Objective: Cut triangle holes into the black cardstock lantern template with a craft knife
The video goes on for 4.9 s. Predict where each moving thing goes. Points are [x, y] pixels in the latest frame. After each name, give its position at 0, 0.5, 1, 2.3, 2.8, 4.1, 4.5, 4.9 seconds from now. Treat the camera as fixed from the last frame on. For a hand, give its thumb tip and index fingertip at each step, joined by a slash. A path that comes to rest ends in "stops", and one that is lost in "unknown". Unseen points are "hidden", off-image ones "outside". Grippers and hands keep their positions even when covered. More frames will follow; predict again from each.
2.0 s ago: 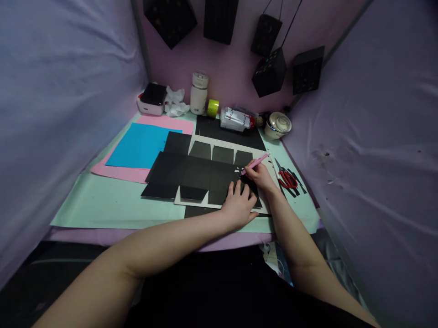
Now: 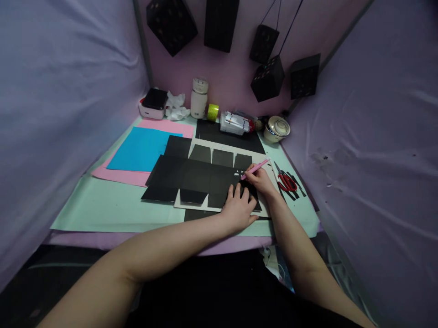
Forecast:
right hand: [244, 172]/[247, 174] [244, 173]/[246, 175] [244, 172]/[246, 174] [248, 176]/[251, 177] [253, 168]/[250, 171] [247, 168]/[248, 175] stops

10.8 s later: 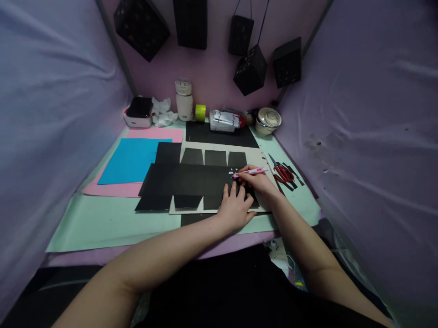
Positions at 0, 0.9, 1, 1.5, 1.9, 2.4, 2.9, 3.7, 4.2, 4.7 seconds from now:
pink craft knife: [249, 172] [241, 174] [241, 174] [251, 169] [306, 171] [262, 171] [252, 170] stops
left hand: [256, 212]/[250, 195] [233, 187]/[229, 173] stops
right hand: [238, 174]/[240, 174] [234, 177]/[230, 171] [233, 177]/[229, 170] [241, 168]/[241, 162] [298, 159]/[297, 160] [248, 168]/[245, 169] [242, 171]/[241, 171] [241, 170]/[244, 177] stops

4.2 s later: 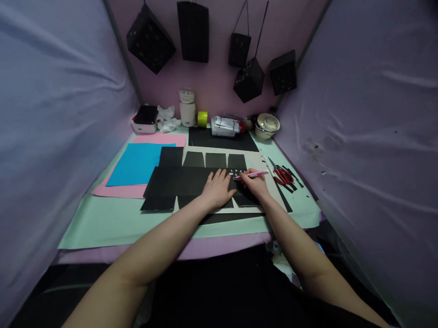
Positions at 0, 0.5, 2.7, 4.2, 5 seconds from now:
pink craft knife: [252, 175] [252, 175] hidden [253, 171] [253, 192]

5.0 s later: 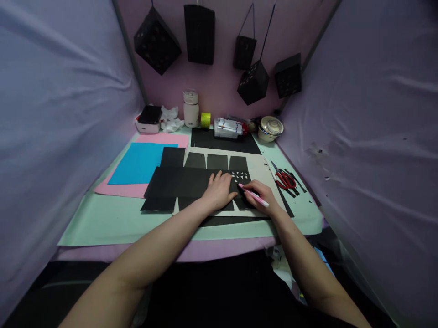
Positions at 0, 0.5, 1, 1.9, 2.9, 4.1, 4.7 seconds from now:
pink craft knife: [255, 196] [252, 194] [253, 192] [261, 183] [256, 181] stops
right hand: [245, 193]/[242, 190] [244, 192]/[240, 190] [245, 190]/[243, 188] [251, 182]/[248, 176] [249, 180]/[248, 180] [249, 183]/[249, 184] [249, 184]/[249, 184]

